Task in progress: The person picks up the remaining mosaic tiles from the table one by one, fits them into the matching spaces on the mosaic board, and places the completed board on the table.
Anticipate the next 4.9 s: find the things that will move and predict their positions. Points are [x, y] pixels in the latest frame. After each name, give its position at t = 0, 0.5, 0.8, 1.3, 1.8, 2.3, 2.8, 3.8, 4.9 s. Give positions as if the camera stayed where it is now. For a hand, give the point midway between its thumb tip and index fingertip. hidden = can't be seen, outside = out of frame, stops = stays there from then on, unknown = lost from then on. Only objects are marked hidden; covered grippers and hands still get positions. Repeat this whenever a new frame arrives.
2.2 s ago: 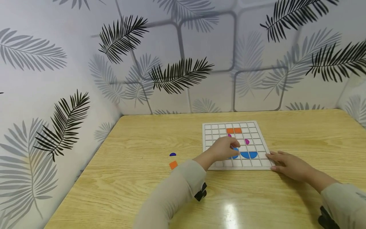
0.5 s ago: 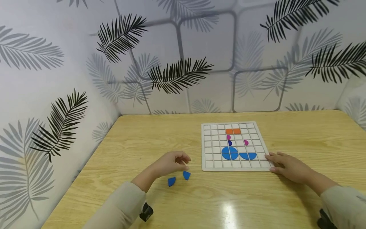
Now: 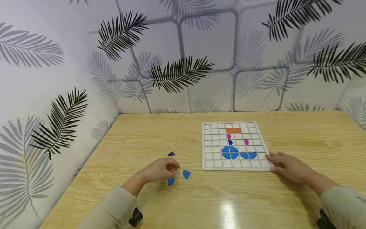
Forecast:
blue quarter-circle tile: [171, 182] [173, 179] [173, 180] [173, 181] [175, 180] [184, 170] [204, 164] [228, 154] [236, 148]
left hand: [181, 167] [177, 173] [177, 175] [176, 176] [177, 175] [186, 168] [204, 162] [225, 150] [233, 143]

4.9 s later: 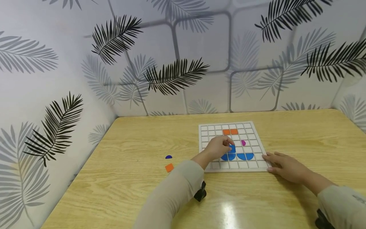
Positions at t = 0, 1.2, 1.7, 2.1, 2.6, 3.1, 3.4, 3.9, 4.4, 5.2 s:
blue quarter-circle tile: [232, 149] [240, 149] stops
left hand: [230, 144] [236, 143] [237, 145] [237, 145] [237, 146] [237, 145] [237, 141] [237, 143] [236, 147] [223, 155]

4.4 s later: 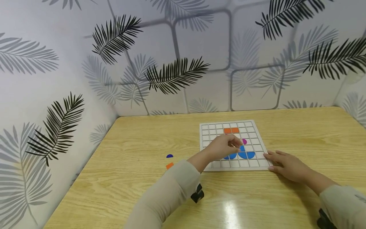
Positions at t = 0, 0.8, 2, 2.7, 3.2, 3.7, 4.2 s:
blue quarter-circle tile: [184, 175] [184, 175] [184, 175] [185, 175] [185, 177] [185, 178] [193, 173]
left hand: [237, 146] [224, 154] [191, 166] [187, 170] [187, 172] [186, 173] [193, 166]

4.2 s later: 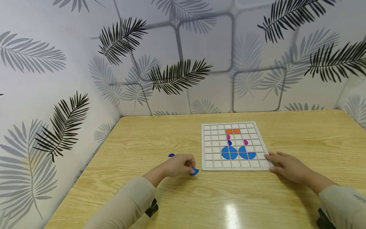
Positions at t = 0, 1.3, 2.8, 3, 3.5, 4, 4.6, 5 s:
blue quarter-circle tile: [194, 172] [225, 163] [250, 149] stops
left hand: [195, 165] [225, 157] [244, 143] [245, 144] stops

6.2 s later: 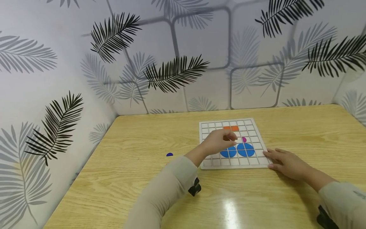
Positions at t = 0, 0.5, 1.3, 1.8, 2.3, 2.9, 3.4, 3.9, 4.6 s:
dark blue semicircle tile: [170, 155] [170, 155] [170, 155] [170, 155] [170, 154] [170, 154] [170, 152] [182, 145] [214, 137]
left hand: [233, 140] [220, 142] [188, 145] [176, 147] [171, 149] [172, 151] [172, 149] [183, 142] [212, 135]

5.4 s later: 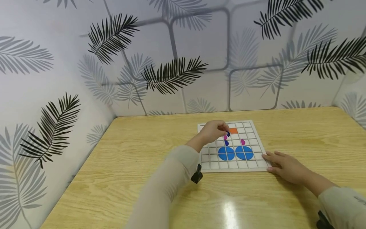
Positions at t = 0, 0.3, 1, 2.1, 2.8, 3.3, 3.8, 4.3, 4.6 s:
dark blue semicircle tile: [228, 134] [235, 134] [240, 135] stops
left hand: [226, 131] [232, 131] [237, 131] [237, 131] [240, 131] [239, 127] [232, 127] [224, 130] [214, 133]

